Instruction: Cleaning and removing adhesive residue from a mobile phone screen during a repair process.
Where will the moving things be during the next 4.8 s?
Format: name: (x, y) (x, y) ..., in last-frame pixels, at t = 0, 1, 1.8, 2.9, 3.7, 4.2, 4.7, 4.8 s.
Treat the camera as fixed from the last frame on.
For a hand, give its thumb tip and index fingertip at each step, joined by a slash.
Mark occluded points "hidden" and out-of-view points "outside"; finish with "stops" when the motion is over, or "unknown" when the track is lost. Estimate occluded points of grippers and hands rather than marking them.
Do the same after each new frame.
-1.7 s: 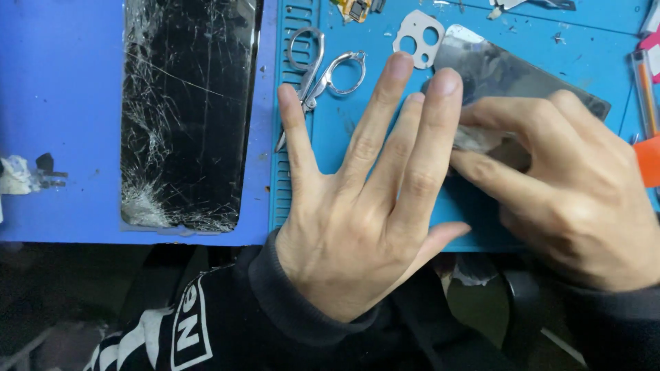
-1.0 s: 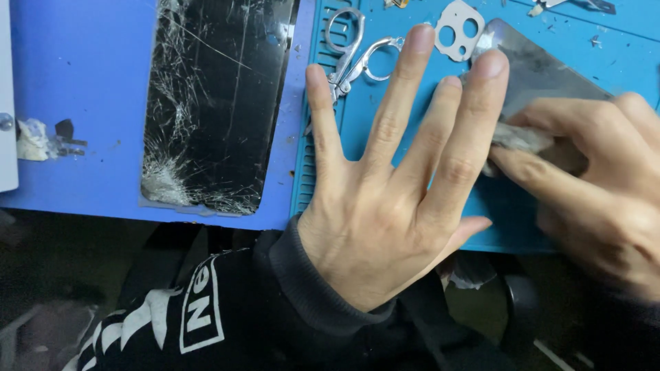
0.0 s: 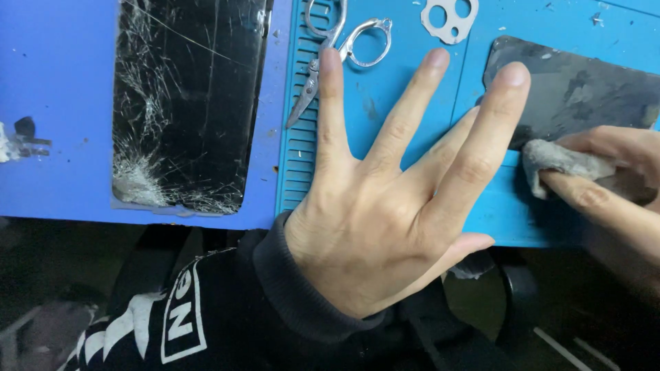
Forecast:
grey cleaning cloth: (572, 168) (549, 159) (573, 161) (613, 178) (565, 166) (557, 314) (515, 369) outside
dark smudged phone screen panel: (577, 98) (586, 99) (602, 105) (607, 118) (618, 118) (604, 102) stops
left hand: (486, 234)/(519, 98) (482, 231)/(521, 100) (484, 238)/(521, 108) (499, 249)/(505, 156) (503, 250)/(506, 165) outside outside/(626, 362) outside
right hand: (555, 181)/(542, 160) (544, 194)/(533, 163) (537, 187)/(531, 161) (580, 195)/(569, 170) (590, 217)/(575, 170) (541, 302)/(562, 279) outside/(549, 300) (606, 343)/(550, 242)

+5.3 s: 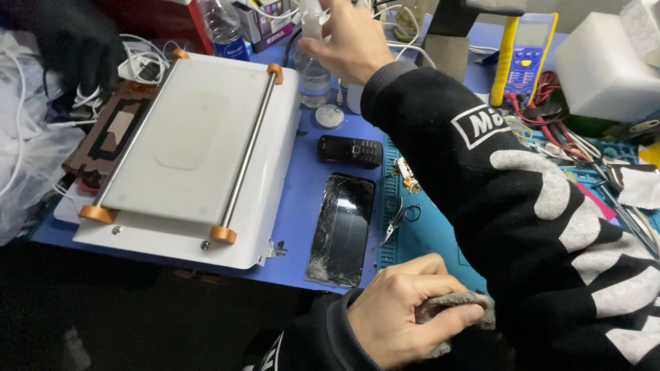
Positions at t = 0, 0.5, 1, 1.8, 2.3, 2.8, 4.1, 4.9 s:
grey cleaning cloth: (456, 313) (424, 293) (411, 263) (406, 269) (393, 279) (396, 273) outside (649, 345)
dark smudged phone screen panel: (508, 241) (508, 241) (508, 241) (508, 241) (508, 241) (508, 241) (531, 253) (504, 255)
clear spray bottle: (313, 70) (376, 168) (485, 339) (503, 203) (304, 74) (307, 82) hidden hidden
left hand: (472, 316)/(469, 309) (433, 279)/(439, 278) (394, 235)/(418, 248) (394, 240)/(408, 241) (408, 255)/(415, 256) (406, 251)/(415, 252) (537, 295)/(548, 246) (485, 284)/(512, 233)
right hand: (302, 43)/(314, 5) (435, 43)/(442, 43) (490, 315)/(449, 284) (568, 210)/(516, 226) (340, 45)/(340, 57) unknown

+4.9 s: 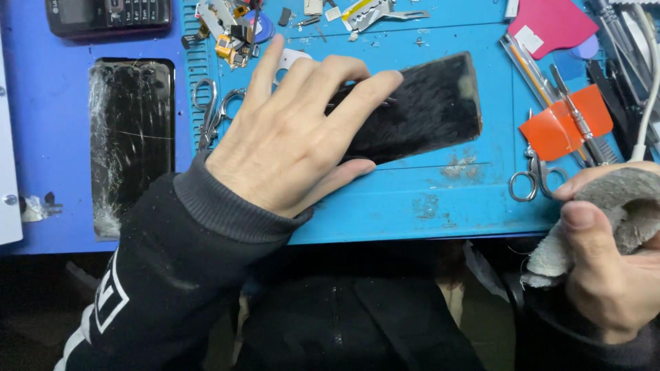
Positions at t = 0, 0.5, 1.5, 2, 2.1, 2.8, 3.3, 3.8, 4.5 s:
grey cleaning cloth: (598, 216) (610, 214) (442, 138) (458, 147) (464, 147) (475, 151) (458, 146) (438, 142) (479, 139)
dark smudged phone screen panel: (404, 109) (381, 122) (356, 112) (362, 109) (362, 109) (365, 110) (366, 110) (368, 111) (363, 113)
left hand: (365, 167)/(395, 70) (334, 157)/(366, 72) (336, 193)/(350, 156) (340, 186)/(346, 155) (340, 186)/(348, 154) (341, 183)/(350, 157) (340, 188)/(353, 157) stops
right hand: (575, 206)/(571, 211) (597, 205)/(588, 204) (467, 198)/(422, 160) (485, 195)/(440, 164) (492, 195)/(450, 169) (481, 201)/(441, 171) (478, 200)/(431, 169) (472, 195)/(425, 162) (482, 187)/(443, 151)

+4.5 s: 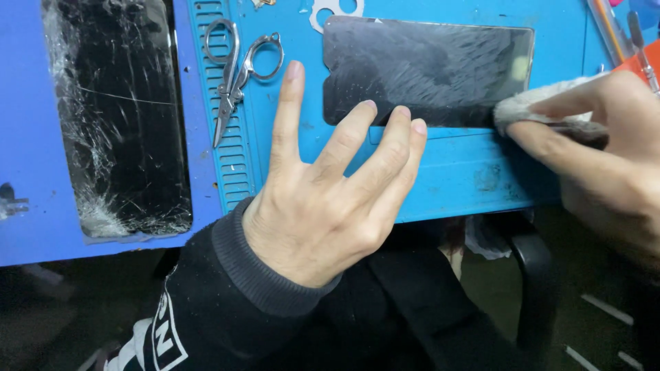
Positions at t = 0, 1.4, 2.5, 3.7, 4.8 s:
grey cleaning cloth: (547, 107) (523, 113) (535, 127) (620, 121) (538, 107)
right hand: (540, 163)/(503, 121) (546, 168)/(504, 135) (557, 182)/(516, 144) (542, 158)/(540, 125) (518, 158)/(501, 125)

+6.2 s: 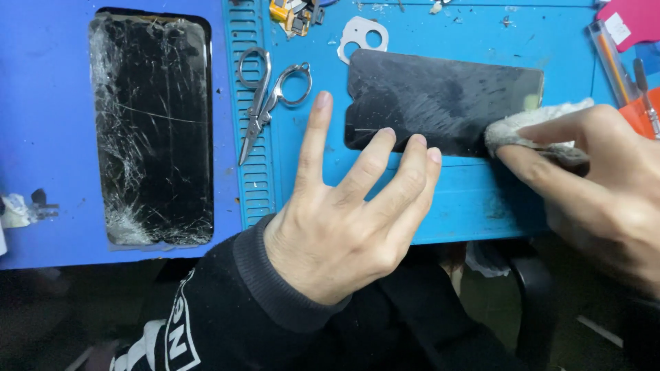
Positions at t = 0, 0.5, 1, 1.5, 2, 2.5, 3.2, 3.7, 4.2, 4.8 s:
grey cleaning cloth: (534, 132) (521, 127) (482, 126) (466, 118) (472, 112) (489, 119) (484, 122) (475, 117) (443, 117) (443, 123)
dark smudged phone screen panel: (441, 105) (436, 106) (426, 105) (426, 105) (426, 105) (425, 107) (424, 109) stops
left hand: (401, 196)/(423, 158) (403, 200)/(417, 162) (399, 207)/(413, 160) (402, 207)/(409, 174) (402, 207)/(407, 179) (401, 207)/(407, 173) (401, 206)/(408, 171) (400, 208)/(408, 171) (399, 212)/(402, 180) (396, 212)/(394, 193)
right hand: (524, 182)/(486, 149) (514, 170)/(465, 131) (507, 182)/(461, 144) (493, 177)/(449, 136) (493, 170)/(448, 133) (505, 174)/(456, 134) (512, 169)/(459, 129) (505, 167)/(454, 124) (484, 170)/(432, 140) (471, 171)/(424, 143)

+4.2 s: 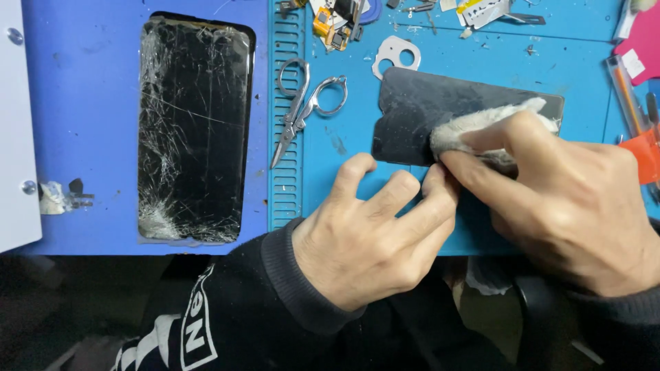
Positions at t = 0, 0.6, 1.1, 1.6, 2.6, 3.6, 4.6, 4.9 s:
grey cleaning cloth: (480, 132) (480, 138) (461, 127) (502, 137) (494, 137) (516, 137) (466, 121) (459, 130)
dark smudged phone screen panel: (466, 123) (465, 123) (463, 124) (463, 127) (460, 128) (507, 128) (474, 113) (457, 118)
left hand: (435, 221)/(440, 190) (431, 221)/(429, 202) (429, 221)/(430, 200) (431, 216)/(439, 183) (431, 216)/(438, 183) (451, 228)/(459, 201) (427, 216)/(433, 193) (419, 225)/(421, 194)
right hand: (514, 187)/(467, 154) (502, 187)/(459, 156) (497, 172)/(454, 142) (517, 180)/(468, 146) (520, 176)/(463, 146) (505, 189)/(471, 149) (493, 170)/(449, 135) (492, 171)/(442, 141)

